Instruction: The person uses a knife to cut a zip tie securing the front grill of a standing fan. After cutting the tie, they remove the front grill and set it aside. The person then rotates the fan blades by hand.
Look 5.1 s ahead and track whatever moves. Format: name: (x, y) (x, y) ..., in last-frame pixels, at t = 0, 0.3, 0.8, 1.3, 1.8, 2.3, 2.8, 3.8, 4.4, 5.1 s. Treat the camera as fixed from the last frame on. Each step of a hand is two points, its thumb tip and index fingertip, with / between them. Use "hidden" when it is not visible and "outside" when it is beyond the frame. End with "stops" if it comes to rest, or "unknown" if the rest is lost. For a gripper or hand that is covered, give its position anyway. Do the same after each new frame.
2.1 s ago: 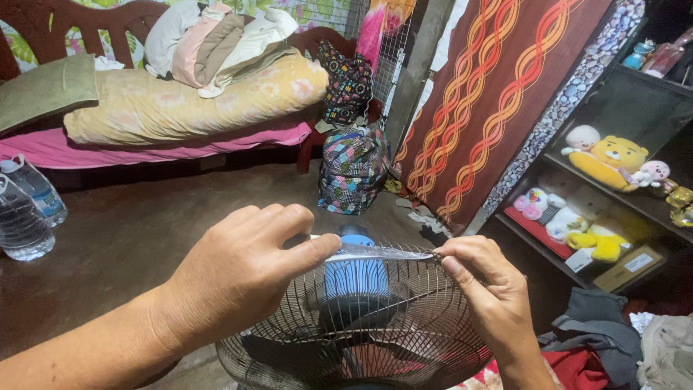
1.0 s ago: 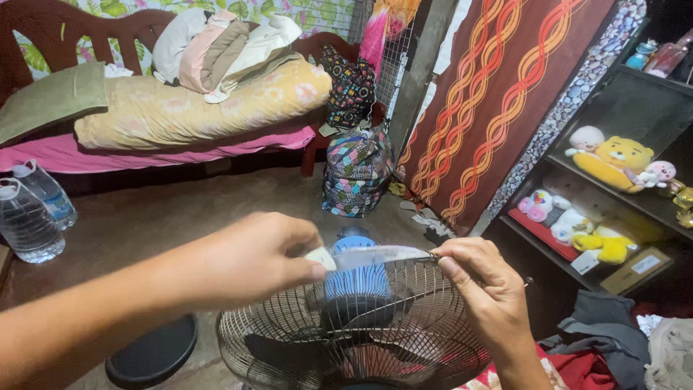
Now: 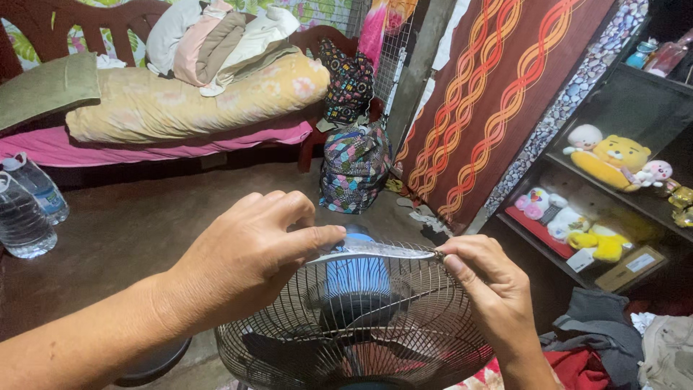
knife with dark blue and white handle: (355, 248) (353, 251) (350, 258) (352, 248) (352, 249) (354, 258) (347, 253) (355, 250) (332, 265) (392, 221)
left hand: (306, 257)/(338, 235) (317, 269)/(338, 241) (323, 272)/(335, 250) (315, 266)/(332, 242) (307, 266)/(333, 244) (332, 266)/(338, 251) (309, 253)/(321, 249) (318, 264)/(338, 244) (317, 252)/(318, 270) (368, 252)/(362, 239)

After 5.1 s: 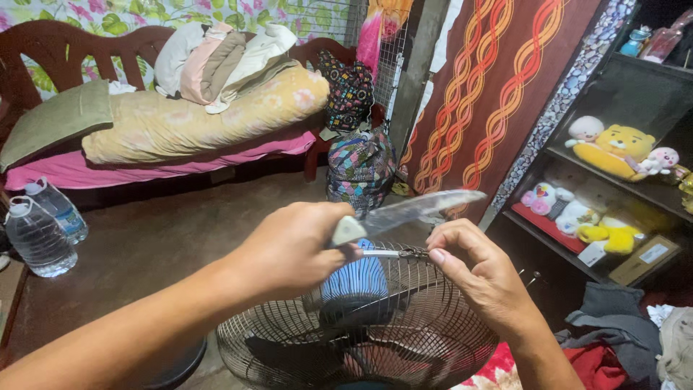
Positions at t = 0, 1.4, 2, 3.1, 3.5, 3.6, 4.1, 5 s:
knife with dark blue and white handle: (379, 220) (338, 246) (338, 247) (336, 256) (333, 255) (332, 253) (343, 244) (346, 224)
left hand: (357, 251)/(351, 239) (291, 259)/(312, 234) (295, 261)/(314, 238) (320, 266)/(313, 252) (306, 277)/(308, 251) (298, 275)/(307, 243) (286, 272)/(299, 245) (319, 231)/(315, 217)

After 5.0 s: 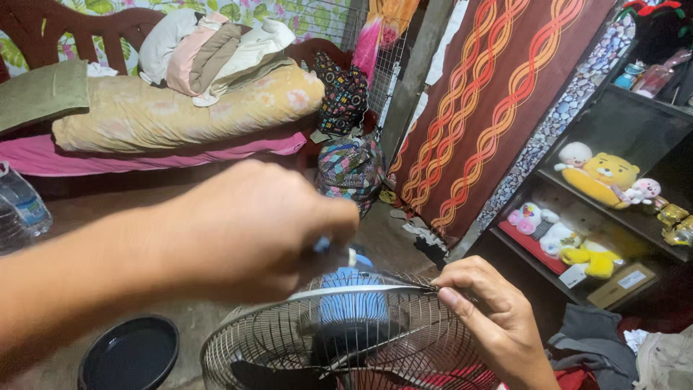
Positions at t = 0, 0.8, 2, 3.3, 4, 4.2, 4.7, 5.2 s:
knife with dark blue and white handle: (357, 262) (345, 279) (349, 279) (347, 278) (349, 279) (358, 278) (363, 275) (365, 260)
left hand: (327, 268)/(323, 251) (280, 288)/(319, 272) (284, 292)/(323, 277) (302, 290)/(325, 271) (305, 299)/(301, 276) (308, 297)/(300, 287) (331, 279)/(323, 261) (323, 289)/(340, 276)
right hand: (444, 299)/(440, 290) (449, 300)/(442, 290) (447, 299)/(441, 290) (440, 296)/(434, 284) (438, 291)/(434, 279) stops

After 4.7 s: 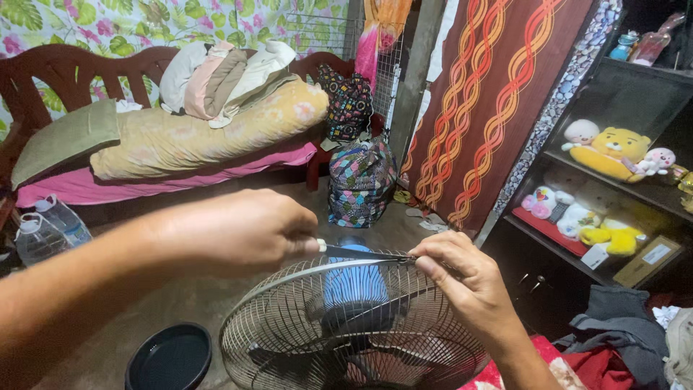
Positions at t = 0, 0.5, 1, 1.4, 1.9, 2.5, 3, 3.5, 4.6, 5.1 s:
knife with dark blue and white handle: (341, 251) (349, 242) (365, 245) (354, 230) (450, 379) outside outside hidden hidden hidden
left hand: (311, 255)/(307, 242) (312, 270)/(327, 257) (324, 265)/(332, 256) (318, 265)/(331, 256) outside outside outside (291, 301)/(302, 273) (297, 312)/(276, 241) (316, 349)/(283, 302)
right hand: (422, 266)/(417, 255) (417, 267)/(417, 253) (423, 266)/(424, 255) (448, 276)/(445, 264) (448, 273)/(443, 262) outside outside (486, 298)/(484, 277) (407, 254)/(412, 244) (411, 254)/(415, 244)

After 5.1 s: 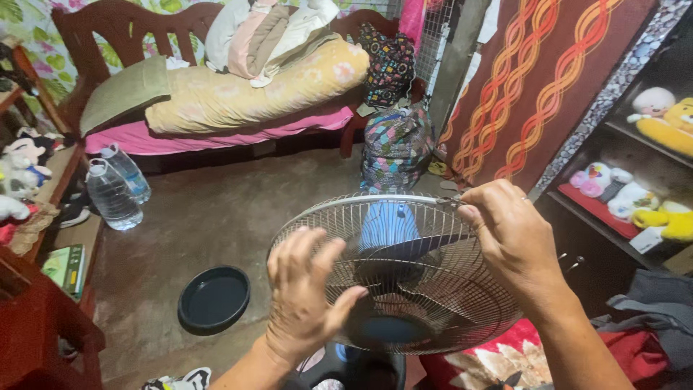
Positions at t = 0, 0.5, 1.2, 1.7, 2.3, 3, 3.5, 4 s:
left hand: (360, 291)/(333, 244) (299, 325)/(296, 307) (324, 328)/(318, 307) (323, 326)/(316, 305) (320, 323)/(321, 303) (320, 323)/(317, 300) (323, 325)/(311, 300) (311, 324)/(312, 304)
right hand: (462, 211)/(468, 201) (460, 208)/(464, 198) (465, 212)/(471, 202) (463, 208)/(469, 199) (461, 210)/(465, 201) (439, 206)/(440, 192) (434, 200)/(437, 193) (513, 217)/(504, 208)

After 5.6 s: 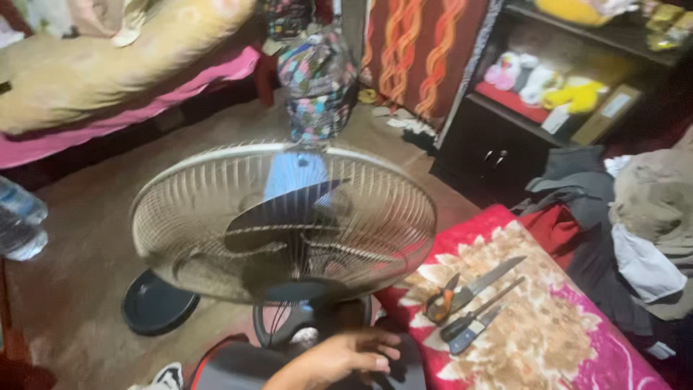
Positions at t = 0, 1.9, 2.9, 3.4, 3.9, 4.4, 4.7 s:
knife with dark blue and white handle: (474, 329) hidden (191, 156) (199, 171) stops
left hand: (378, 363)/(391, 343) (393, 355)/(404, 344) (135, 185)/(133, 144) (130, 195)/(130, 155) (134, 202)/(124, 151) (130, 207)/(130, 180) (120, 201)/(91, 184)
right hand: (583, 378)/(598, 375) (485, 288)/(485, 297) (316, 168)/(315, 154) (330, 171)/(324, 158) stops

